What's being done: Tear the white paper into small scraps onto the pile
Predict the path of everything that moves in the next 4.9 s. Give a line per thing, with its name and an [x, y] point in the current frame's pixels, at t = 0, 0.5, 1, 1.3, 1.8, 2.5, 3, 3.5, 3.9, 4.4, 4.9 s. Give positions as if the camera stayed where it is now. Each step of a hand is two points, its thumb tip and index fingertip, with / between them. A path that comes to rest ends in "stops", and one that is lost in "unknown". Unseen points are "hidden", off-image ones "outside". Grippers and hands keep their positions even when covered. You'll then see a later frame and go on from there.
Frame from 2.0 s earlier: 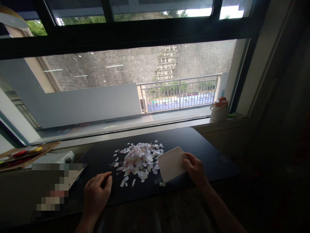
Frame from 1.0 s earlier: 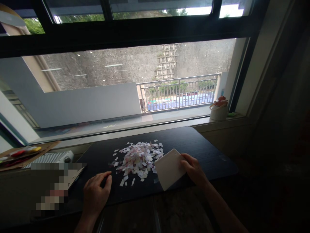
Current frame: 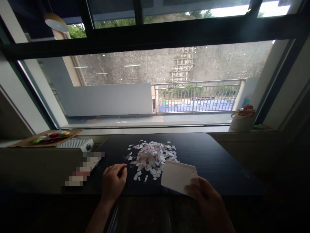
white plastic scraper: [179, 178] [179, 185] [181, 175] [180, 177] [178, 178] [185, 162] [198, 163] [203, 169] [210, 172] [212, 176] [213, 182]
right hand: [192, 184]/[191, 180] [192, 191]/[190, 187] [191, 180]/[191, 175] [190, 183]/[190, 178] [189, 184]/[188, 181] [199, 168]/[197, 164] [209, 168]/[207, 164] [220, 174]/[217, 170] [226, 175]/[223, 171] [229, 180]/[224, 177] [232, 186]/[227, 182]

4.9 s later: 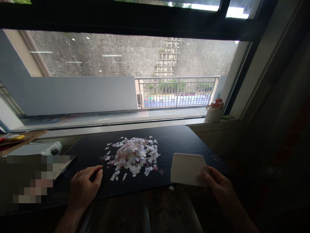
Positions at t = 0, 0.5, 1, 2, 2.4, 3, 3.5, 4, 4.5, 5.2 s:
white plastic scraper: [188, 170] [174, 157] [169, 162] [180, 167] [167, 168] [181, 168] [181, 160] [169, 164] [162, 171] [155, 174]
right hand: [202, 170]/[199, 168] [184, 160]/[182, 156] [181, 164]/[179, 160] [190, 169]/[189, 164] [182, 169]/[179, 165] [193, 168]/[190, 165] [192, 163]/[191, 160] [180, 166]/[179, 162] [174, 173]/[174, 168] [165, 178]/[166, 172]

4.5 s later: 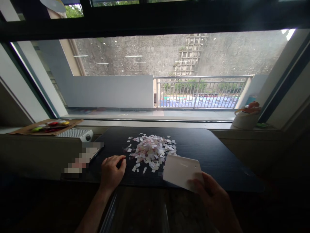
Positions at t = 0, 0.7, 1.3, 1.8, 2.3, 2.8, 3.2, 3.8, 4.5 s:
white plastic scraper: [182, 172] [174, 174] [170, 178] [172, 173] [171, 175] [182, 168] [177, 174] [172, 170] [161, 169]
right hand: [196, 177]/[195, 172] [186, 180]/[185, 174] [184, 180]/[183, 177] [183, 177]/[183, 174] [182, 178]/[182, 176] [191, 175]/[192, 171] [188, 180]/[188, 177] [181, 177]/[181, 172] [173, 175]/[171, 171]

